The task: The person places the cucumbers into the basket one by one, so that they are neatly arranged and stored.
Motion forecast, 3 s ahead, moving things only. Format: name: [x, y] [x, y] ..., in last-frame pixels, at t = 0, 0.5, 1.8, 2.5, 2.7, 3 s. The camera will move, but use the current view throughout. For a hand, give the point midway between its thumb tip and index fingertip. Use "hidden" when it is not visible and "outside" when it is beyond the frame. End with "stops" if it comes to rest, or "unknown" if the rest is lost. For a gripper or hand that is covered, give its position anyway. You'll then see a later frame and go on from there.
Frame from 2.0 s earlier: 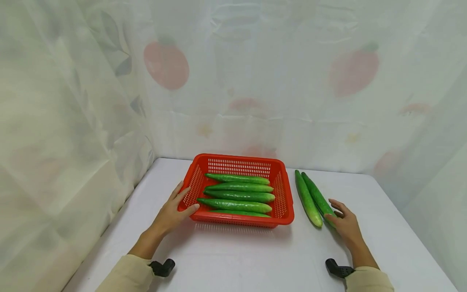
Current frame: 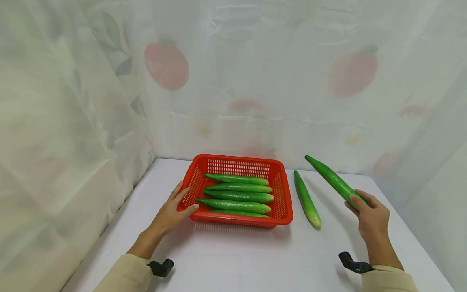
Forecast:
dark green cucumber: [335, 181] [330, 173] [288, 165] [264, 166] [256, 165] [251, 167]
right hand: [348, 191] [344, 185] [305, 173] [281, 170] [274, 168] [266, 167]

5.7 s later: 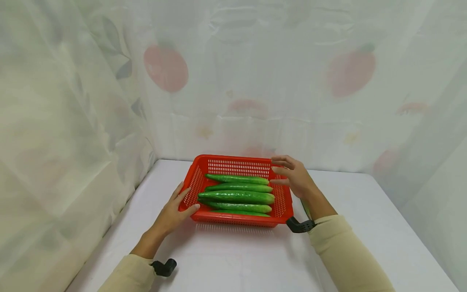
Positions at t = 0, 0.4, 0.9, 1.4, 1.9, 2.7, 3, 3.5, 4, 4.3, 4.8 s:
right hand: [268, 164] [277, 160] [299, 162] unknown

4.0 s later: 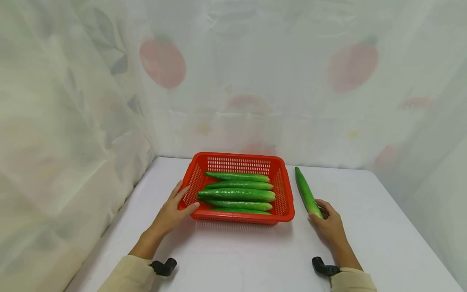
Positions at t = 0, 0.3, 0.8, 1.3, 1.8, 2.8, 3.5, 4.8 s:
green cucumber with pale end: [307, 195] [308, 195] [317, 194] [319, 189] [329, 177] [314, 163] [284, 162] [247, 180]
right hand: [308, 207] [313, 208] [328, 205] [333, 199] [348, 188] [340, 170] [309, 163] [267, 173]

